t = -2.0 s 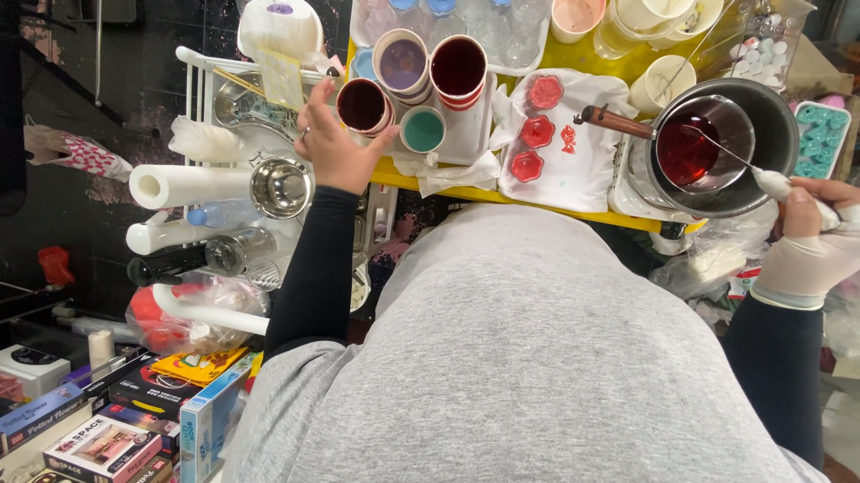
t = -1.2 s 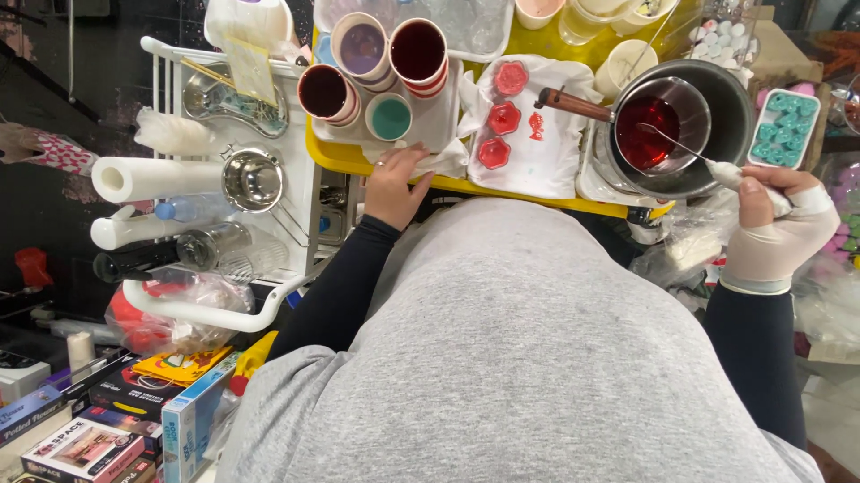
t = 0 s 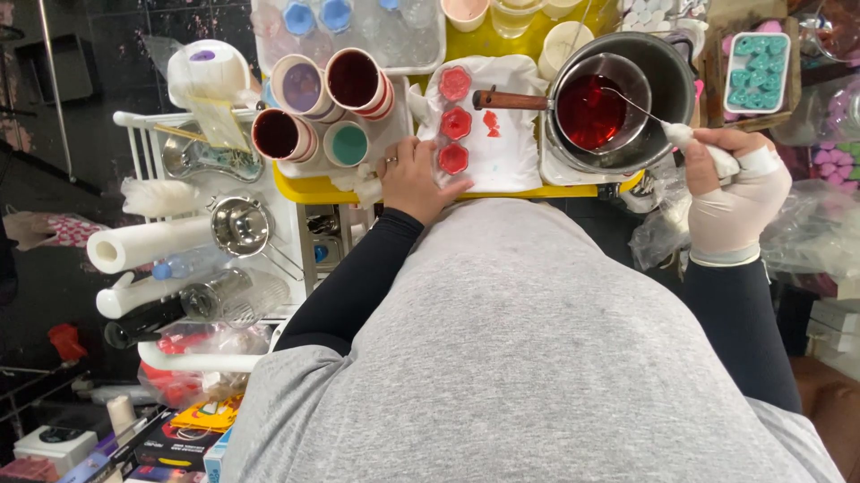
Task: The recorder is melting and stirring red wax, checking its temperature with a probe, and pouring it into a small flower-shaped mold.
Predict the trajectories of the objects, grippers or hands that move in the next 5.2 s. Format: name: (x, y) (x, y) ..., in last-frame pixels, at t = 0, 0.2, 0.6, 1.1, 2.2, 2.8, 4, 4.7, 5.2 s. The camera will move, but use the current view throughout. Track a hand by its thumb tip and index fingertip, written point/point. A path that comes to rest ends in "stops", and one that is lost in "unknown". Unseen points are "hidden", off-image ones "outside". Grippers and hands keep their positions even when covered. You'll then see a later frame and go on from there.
small flower-shaped mold with red wax: (453, 158) (451, 160) (447, 169) (515, 139) (559, 217) (556, 200) (582, 212) (591, 191) (566, 173)
metal spoon with white wrapped handle: (669, 129) (666, 138) (663, 141) (677, 121) (659, 239) (632, 187) (661, 192) (675, 180) (660, 165)
left hand: (467, 183)/(434, 146) (468, 182)/(439, 149) (460, 176)/(435, 156) (521, 157)/(497, 113) (543, 249)/(567, 216) (538, 230)/(565, 195) (563, 252)/(601, 198) (589, 221)/(597, 163) (570, 197)/(574, 159)
right hand: (697, 149)/(702, 148) (685, 155)/(696, 161) (695, 161)/(706, 159) (693, 133)/(717, 128) (675, 300)/(701, 258) (626, 209)/(643, 201) (683, 174)/(693, 181) (698, 156)/(709, 166) (666, 156)/(686, 163)

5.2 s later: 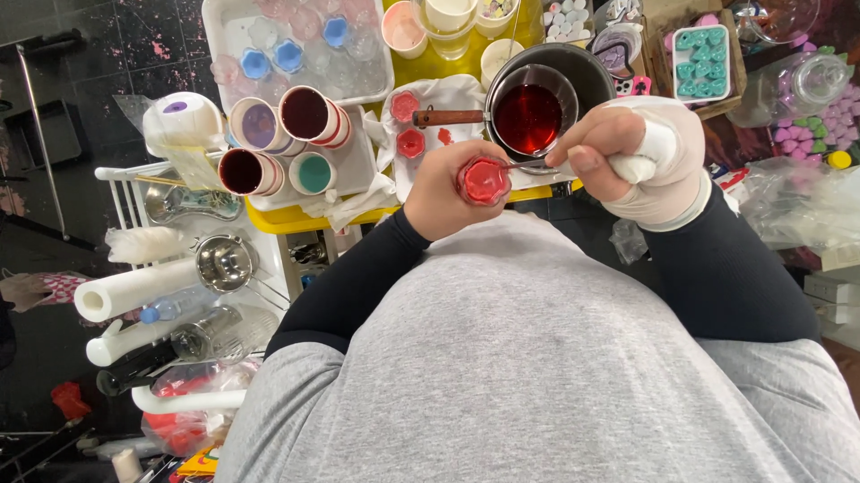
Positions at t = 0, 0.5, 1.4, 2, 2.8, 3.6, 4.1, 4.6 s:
small flower-shaped mold with red wax: (484, 181) (487, 196) (504, 128) (521, 112) (456, 156) (518, 152) (503, 164) (492, 186)
metal spoon with white wrapped handle: (564, 166) (561, 175) (583, 121) (626, 120) (598, 128) (584, 195) (563, 208) (540, 212)
round red wax chunk: hidden hidden hidden (547, 119) (546, 103) (517, 104) stops
left hand: (508, 202)/(505, 166) (506, 228)/(513, 173) (505, 137)/(508, 98) (514, 94)/(524, 79) (472, 156)/(458, 125) (550, 183)/(542, 137) (536, 193)/(529, 158) (515, 208)/(510, 173)
right hand: (568, 157)/(586, 162) (575, 149)/(579, 167) (634, 81)/(620, 93) (676, 86)/(663, 99) (589, 155)/(602, 146) (590, 249)/(622, 220) (559, 262)/(583, 247) (530, 260)/(554, 248)

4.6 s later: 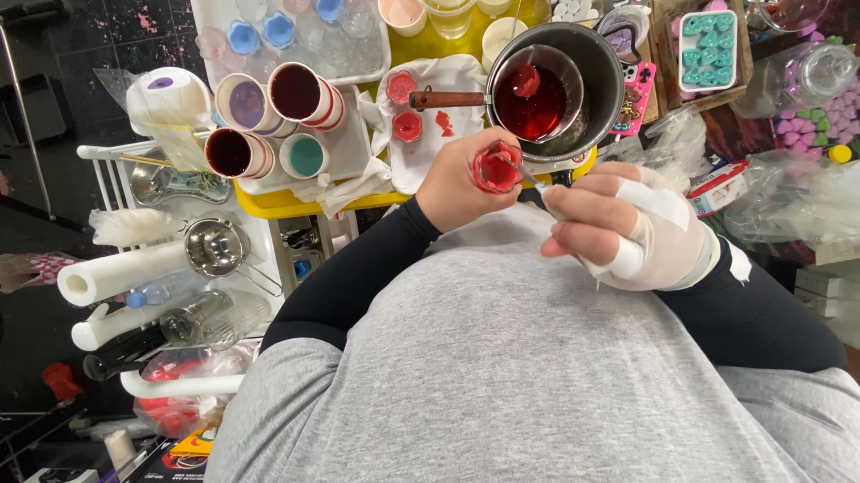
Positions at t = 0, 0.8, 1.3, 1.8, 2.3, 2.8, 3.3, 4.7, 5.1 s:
small flower-shaped mold with red wax: (497, 168) (498, 180) (493, 151) (488, 158) (495, 172) (505, 171) (484, 132) (444, 106) (449, 123)
metal spoon with white wrapped handle: (548, 195) (565, 137) (552, 200) (541, 209) (538, 197) (577, 126) (648, 90) (559, 158) (632, 107)
left hand: (520, 191)/(516, 155) (521, 202)/(518, 172) (519, 175)/(508, 129) (514, 176)/(492, 144) (513, 186)/(499, 153) (522, 187)/(511, 150) (505, 143)/(479, 112) (465, 111)/(437, 90) (471, 113)/(442, 94)
right hand: (535, 245)/(561, 232) (573, 107)/(584, 108) (547, 259)/(579, 230) (530, 259)/(559, 249) (513, 236)/(548, 226) (578, 105)/(595, 106) (717, 61)/(717, 76) (543, 190)/(544, 175) (668, 91)/(672, 93)

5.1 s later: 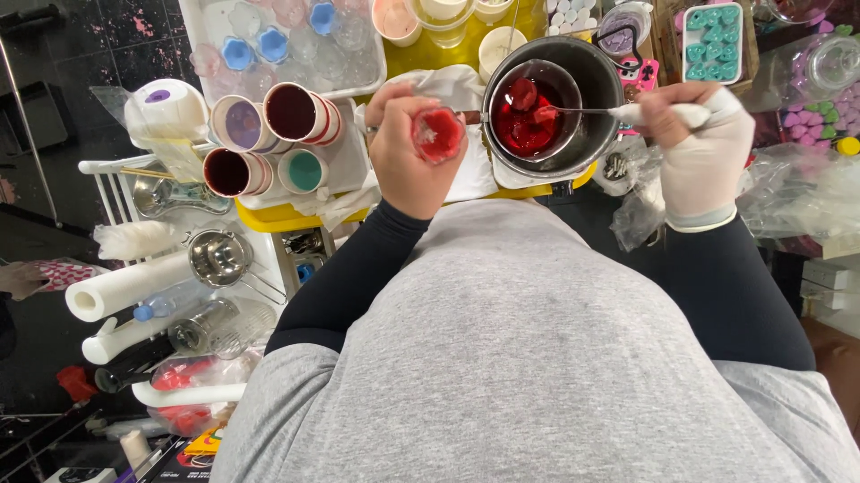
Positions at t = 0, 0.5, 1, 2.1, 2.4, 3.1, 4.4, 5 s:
small flower-shaped mold with red wax: (438, 134) (456, 156) (452, 163) (459, 166) (458, 167) (452, 172) stops
metal spoon with white wrapped handle: (622, 113) (629, 122) (613, 107) (601, 105) (597, 91) (587, 84) (590, 76) (594, 68)
left hand: (461, 123)/(430, 106) (483, 144)/(455, 129) (480, 152)/(448, 136) (483, 159)/(455, 140) (484, 161)/(454, 142) (477, 162)/(449, 145) stops
right hand: (658, 96)/(662, 98) (647, 113)/(664, 102) (622, 115)/(633, 97) (606, 108)/(611, 102) (620, 78)/(628, 69) (606, 64)/(612, 52) (607, 72)/(615, 55) (611, 67)/(620, 51)

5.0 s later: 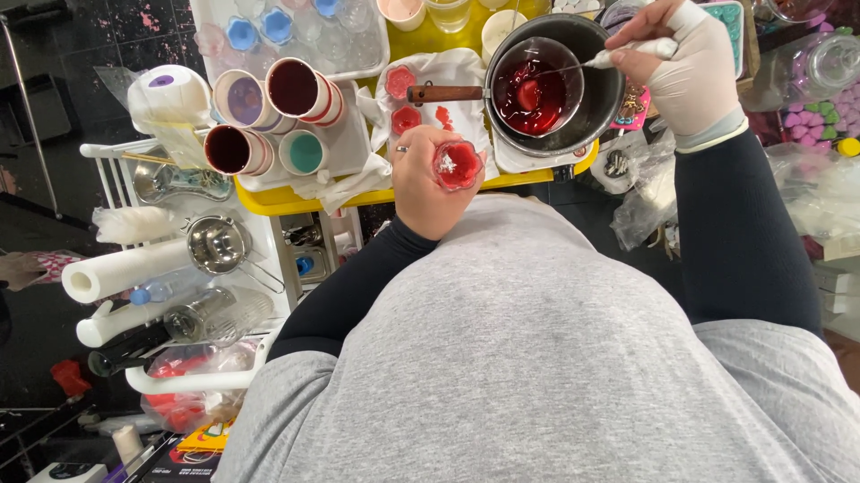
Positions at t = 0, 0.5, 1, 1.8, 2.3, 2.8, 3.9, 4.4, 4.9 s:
metal spoon with white wrapped handle: (602, 60) (638, 83) (642, 112) (624, 102) (599, 86) (620, 106) (646, 77) (640, 74) (655, 64)
right hand: (619, 59)/(629, 43) (653, 84)/(657, 85) (672, 98)/(678, 94) (652, 72)/(659, 62) (600, 69)/(606, 52) (633, 125)/(643, 120) (676, 54)/(694, 44) (666, 56)/(689, 39) (684, 54)/(700, 53)

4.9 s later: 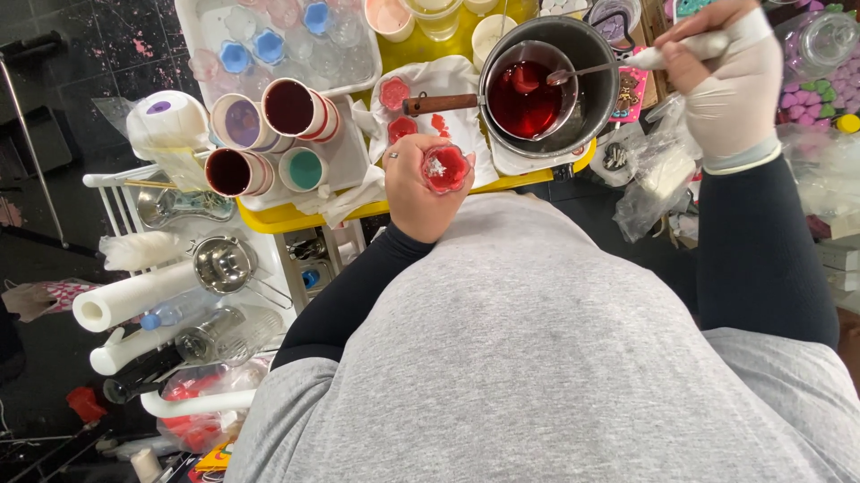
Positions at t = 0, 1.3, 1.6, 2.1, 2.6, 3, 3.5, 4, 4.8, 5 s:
small flower-shaped mold with red wax: (443, 168) (495, 148) (491, 155) (493, 173) (487, 149) (485, 156) (485, 164) (484, 163) (487, 179) (486, 175)
metal spoon with white wrapped handle: (640, 60) (558, 192) (549, 197) (573, 157) (550, 199) (543, 202) (540, 192) (535, 200) (531, 209) (560, 205)
left hand: (471, 161)/(441, 144) (523, 162)/(502, 132) (514, 169)/(494, 129) (519, 178)/(500, 149) (512, 167)/(494, 119) (523, 162)/(485, 139) (516, 171)/(487, 142) (515, 166)/(481, 142) (513, 198)/(496, 163) (521, 204)/(503, 166)
right hand: (667, 49)/(683, 47) (557, 255)/(585, 245) (542, 253)/(570, 249) (596, 162)/(613, 145) (550, 263)/(584, 248) (539, 256)/(569, 257) (545, 249)/(573, 233) (540, 262)/(570, 253) (545, 275)/(565, 250) (578, 271)/(613, 243)

